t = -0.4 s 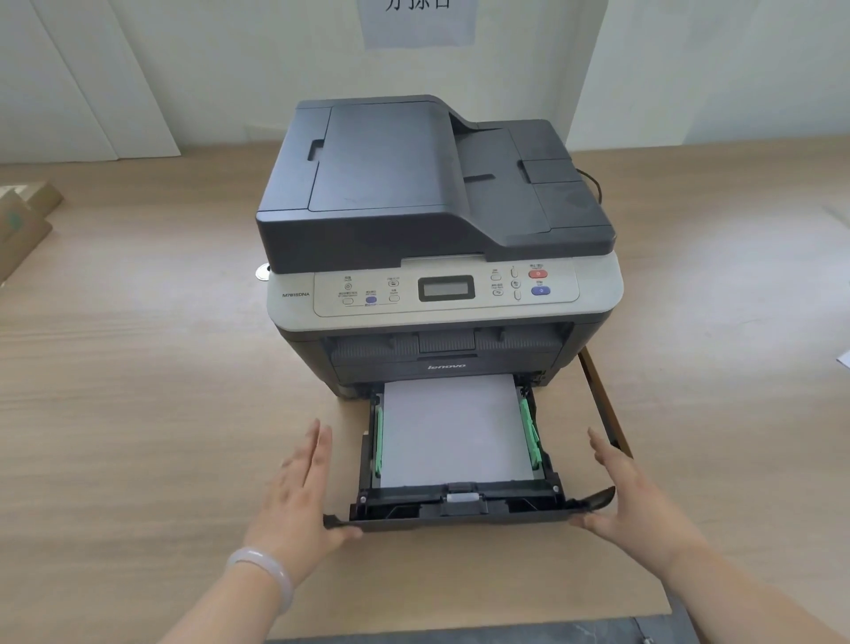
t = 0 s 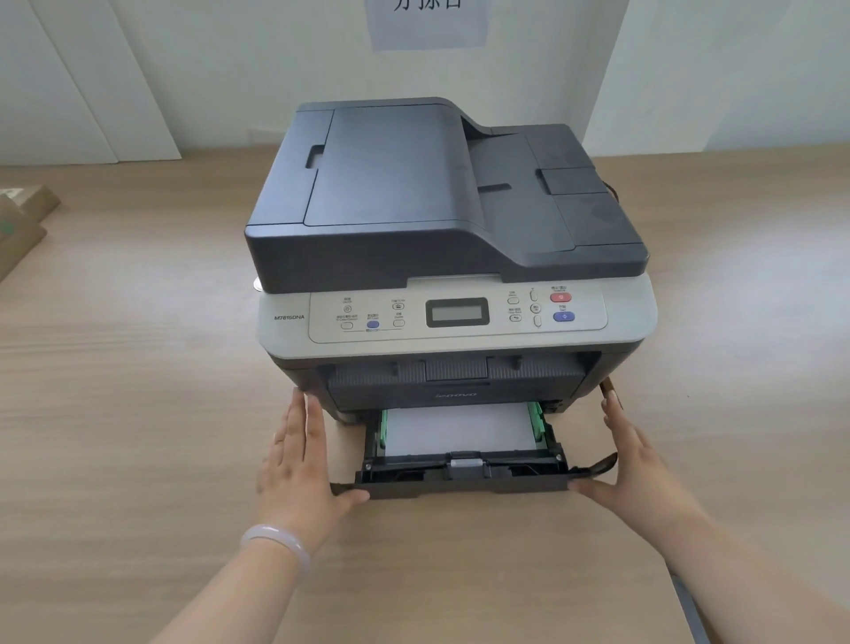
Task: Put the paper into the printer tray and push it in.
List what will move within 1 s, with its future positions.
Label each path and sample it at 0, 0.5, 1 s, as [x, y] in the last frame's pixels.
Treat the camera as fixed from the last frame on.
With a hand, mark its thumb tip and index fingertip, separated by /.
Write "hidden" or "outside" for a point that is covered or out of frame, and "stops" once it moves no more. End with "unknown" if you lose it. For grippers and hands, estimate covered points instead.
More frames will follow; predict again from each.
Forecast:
black printer paper tray: [464, 461] [461, 432] [453, 422]
left hand: [375, 476]/[292, 394] [369, 445]/[287, 382] [369, 430]/[317, 385]
right hand: [569, 481]/[614, 385] [555, 444]/[595, 368] [548, 422]/[585, 373]

